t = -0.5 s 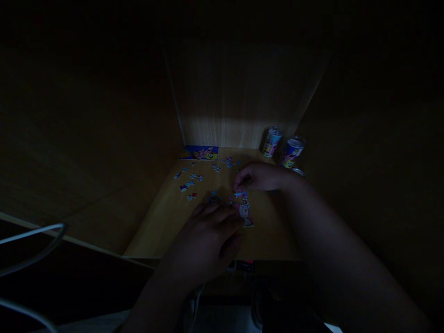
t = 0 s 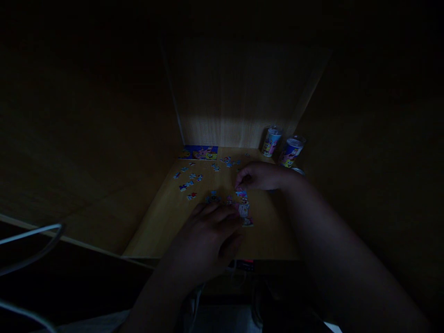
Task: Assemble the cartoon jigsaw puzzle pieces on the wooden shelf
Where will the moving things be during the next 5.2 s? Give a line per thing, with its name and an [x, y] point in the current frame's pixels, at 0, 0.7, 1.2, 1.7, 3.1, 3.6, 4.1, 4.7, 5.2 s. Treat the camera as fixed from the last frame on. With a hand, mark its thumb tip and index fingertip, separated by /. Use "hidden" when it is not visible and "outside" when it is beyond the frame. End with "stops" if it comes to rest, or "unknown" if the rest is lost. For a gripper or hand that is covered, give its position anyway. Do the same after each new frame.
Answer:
blue and pink jigsaw piece: hidden hidden [248, 176] [248, 176] [247, 179] [238, 192] [233, 197] stops
left hand: [237, 235]/[248, 224] [237, 235]/[247, 224] [237, 230]/[243, 218] stops
right hand: [237, 191]/[236, 192] [237, 188]/[238, 186] [252, 163]/[249, 165] [253, 164]/[250, 165] [249, 183]/[245, 181] [241, 193]/[240, 191] [234, 199]/[234, 197] [231, 186]/[238, 190] [242, 162]/[247, 170]

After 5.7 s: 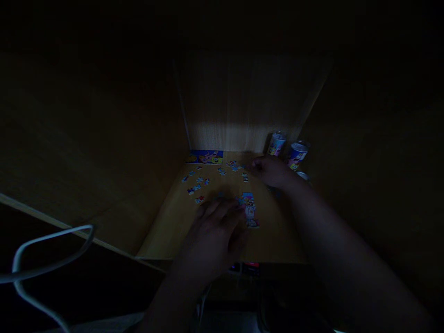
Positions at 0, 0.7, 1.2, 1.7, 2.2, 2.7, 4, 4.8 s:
light blue patterned jigsaw piece: [206, 181] hidden hidden hidden [237, 198] [245, 196] [245, 198] [243, 200]
left hand: [244, 229]/[245, 211] [211, 199]/[211, 194] [202, 199]/[203, 198] [215, 202]/[219, 205] [234, 205]/[243, 199] [249, 221]/[254, 217] [250, 226]/[253, 224] [226, 208]/[233, 203]
right hand: [248, 167]/[253, 175] [248, 168]/[253, 176] [247, 170]/[253, 177] [239, 174]/[242, 178] [244, 209]/[239, 202] [246, 197]/[243, 194] [243, 199]/[245, 196] [270, 133]/[270, 150]

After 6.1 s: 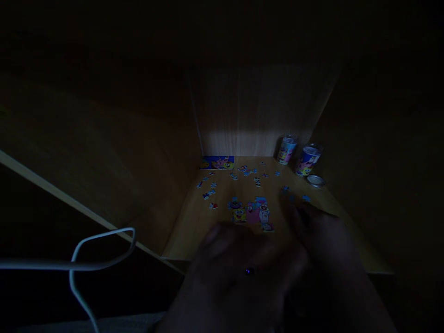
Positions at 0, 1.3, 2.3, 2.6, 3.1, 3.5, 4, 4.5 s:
blue cartoon jigsaw piece: [213, 185] [213, 185] hidden hidden [227, 203] [229, 206] [233, 206] [233, 207]
right hand: [291, 209]/[291, 215] [294, 208]/[292, 197] [276, 217]/[266, 202] [272, 223]/[259, 218] [273, 220]/[264, 218] [270, 223]/[264, 224] stops

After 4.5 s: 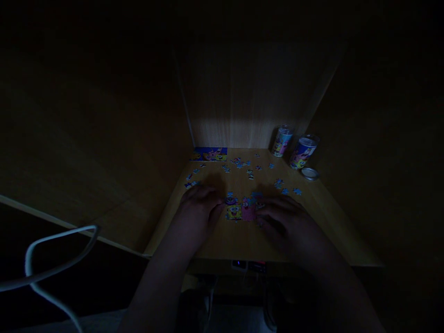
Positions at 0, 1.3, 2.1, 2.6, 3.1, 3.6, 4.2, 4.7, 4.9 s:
blue cartoon jigsaw piece: [223, 201] [227, 196] [229, 196] [230, 194] hidden hidden hidden [229, 195] [229, 195]
left hand: [221, 205]/[224, 206] [224, 208]/[230, 201] [225, 209]/[231, 207] [225, 209]/[231, 206] [233, 201]/[242, 195] [249, 187]/[247, 181] [241, 189]/[244, 183] [206, 203]/[212, 191] [197, 206]/[207, 191]
right hand: [261, 219]/[253, 218] [270, 208]/[264, 192] [265, 208]/[259, 194] [263, 208]/[259, 206] [263, 207]/[262, 208] stops

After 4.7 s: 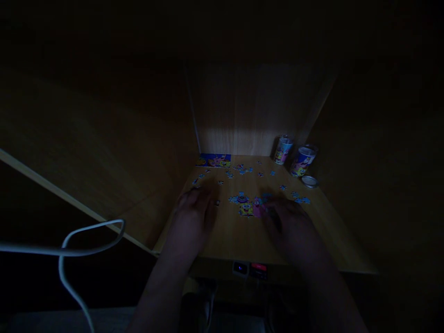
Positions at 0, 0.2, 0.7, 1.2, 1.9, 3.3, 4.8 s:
dark multicolored jigsaw piece: hidden hidden [221, 207] [226, 210] [228, 215] [237, 219] [239, 218]
left hand: [211, 206]/[217, 194] [202, 208]/[212, 195] [217, 209]/[220, 210] [223, 213]/[228, 208] [224, 216]/[225, 216] [234, 222]/[236, 221] [237, 222]/[241, 225]

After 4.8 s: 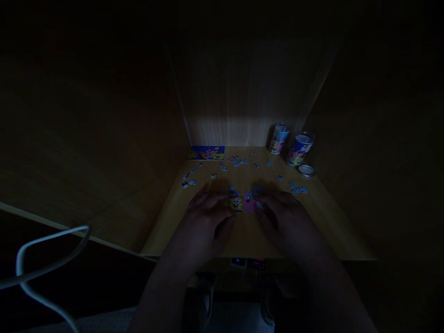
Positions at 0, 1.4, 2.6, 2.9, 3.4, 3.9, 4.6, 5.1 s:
pale blue jigsaw piece: [224, 168] [224, 168] [224, 168] [222, 169] [224, 173] [218, 200] [225, 214] [226, 215]
left hand: [231, 218]/[236, 220] [235, 221]/[236, 226] [230, 219]/[238, 217] [226, 217]/[238, 215] [211, 206]/[222, 205] [217, 208]/[219, 198] [227, 221]/[226, 215] [228, 221]/[228, 215]
right hand: [260, 209]/[254, 205] [270, 203]/[264, 202] [226, 171]/[225, 170] [224, 171]/[222, 170] [224, 177]/[225, 176] [219, 210]/[221, 201] [226, 171]/[227, 175] [225, 172]/[226, 175]

